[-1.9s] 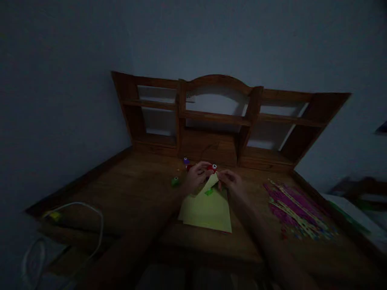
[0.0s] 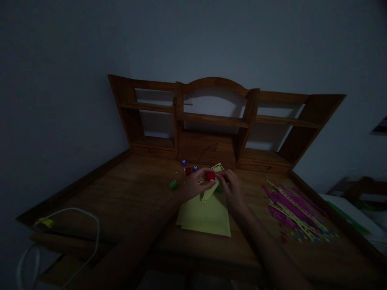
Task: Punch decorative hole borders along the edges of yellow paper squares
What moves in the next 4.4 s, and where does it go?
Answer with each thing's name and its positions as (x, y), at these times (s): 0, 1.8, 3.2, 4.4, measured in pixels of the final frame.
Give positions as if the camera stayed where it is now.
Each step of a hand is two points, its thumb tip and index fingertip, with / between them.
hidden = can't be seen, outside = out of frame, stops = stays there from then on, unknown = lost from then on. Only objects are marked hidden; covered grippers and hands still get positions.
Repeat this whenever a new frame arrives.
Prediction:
yellow paper square with punched border: (211, 184) (213, 188) (210, 193) (210, 195)
small red craft punch: (210, 176) (209, 176) (199, 177) (199, 177)
left hand: (215, 183)/(214, 173) (214, 181)/(213, 174) (211, 176)/(210, 179) (210, 176)/(209, 179)

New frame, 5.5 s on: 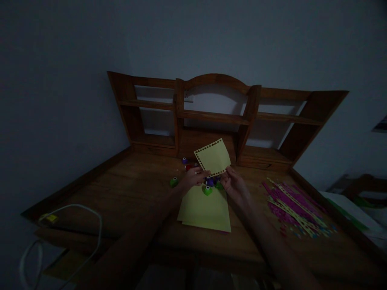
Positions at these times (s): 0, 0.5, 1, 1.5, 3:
yellow paper square with punched border: (213, 158) (211, 163) (213, 160) (204, 156) (203, 158)
left hand: (210, 172)/(209, 172) (205, 166)/(205, 166) (216, 179)/(214, 172) (209, 171)/(207, 162) (212, 177)/(210, 173)
right hand: (227, 169)/(229, 169) (223, 170)/(224, 171) (222, 170)/(224, 172) (217, 175)/(217, 174) (216, 178)/(216, 177)

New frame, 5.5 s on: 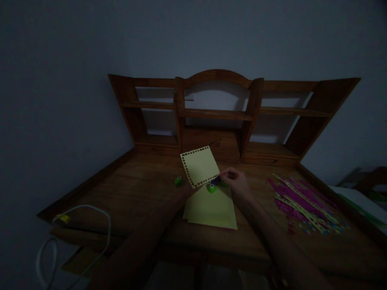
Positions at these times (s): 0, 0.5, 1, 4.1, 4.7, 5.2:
yellow paper square with punched border: (200, 166) (203, 166) (208, 158) (197, 151) (200, 155) (203, 155)
right hand: (220, 177)/(221, 176) (224, 173)/(226, 173) (222, 174)/(222, 175) (227, 167)/(224, 164) (232, 163)/(227, 169) unknown

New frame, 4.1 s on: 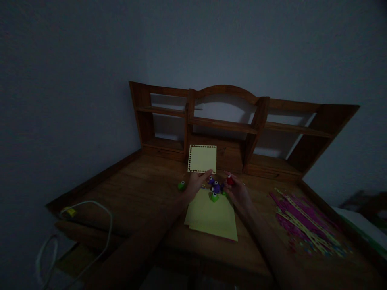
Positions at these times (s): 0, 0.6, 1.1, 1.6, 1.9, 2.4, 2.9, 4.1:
yellow paper square with punched border: (203, 159) (205, 163) (208, 163) (209, 164) (210, 164) (211, 166) (214, 167) (216, 170)
small red craft punch: (230, 180) (234, 181) (232, 182) (229, 183) (228, 183) (224, 185) (223, 187) (222, 190)
left hand: (210, 171)/(211, 173) (214, 175)/(213, 170) (215, 176)/(215, 176) (216, 177)/(215, 176) (216, 177)/(216, 176) (218, 179)/(217, 182) (220, 179)/(220, 180) (220, 181)/(217, 189)

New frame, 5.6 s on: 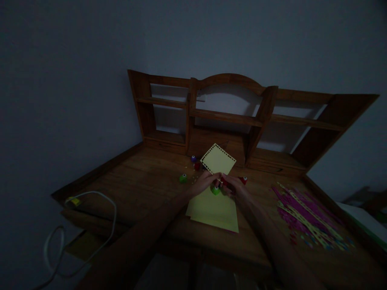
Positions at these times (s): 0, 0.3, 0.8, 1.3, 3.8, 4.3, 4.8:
small red craft punch: (224, 183) (224, 183) (224, 182) (222, 191) (238, 172) (235, 174) (234, 174)
left hand: (221, 173)/(218, 184) (220, 174)/(218, 183) (221, 173)/(219, 181) (222, 173)/(223, 174) unknown
right hand: (224, 174)/(223, 184) (223, 176)/(221, 185) (223, 176)/(221, 185) (217, 186)/(218, 195) (241, 167)/(237, 169) (236, 169)/(232, 172) (236, 169)/(234, 172)

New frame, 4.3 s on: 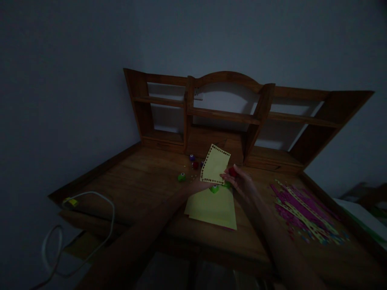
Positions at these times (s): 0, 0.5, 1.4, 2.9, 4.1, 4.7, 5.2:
yellow paper square with punched border: (215, 165) (216, 165) (217, 153) (221, 160) (222, 160) (220, 160) (212, 155)
small red craft punch: (233, 172) (233, 172) (228, 173) (222, 177) (222, 179) (224, 182) (219, 181)
right hand: (234, 167)/(230, 170) (234, 167)/(232, 170) (231, 167)/(226, 172) (225, 171)/(221, 181) (222, 171)/(221, 182) (221, 172)/(222, 182) (220, 173)/(219, 183)

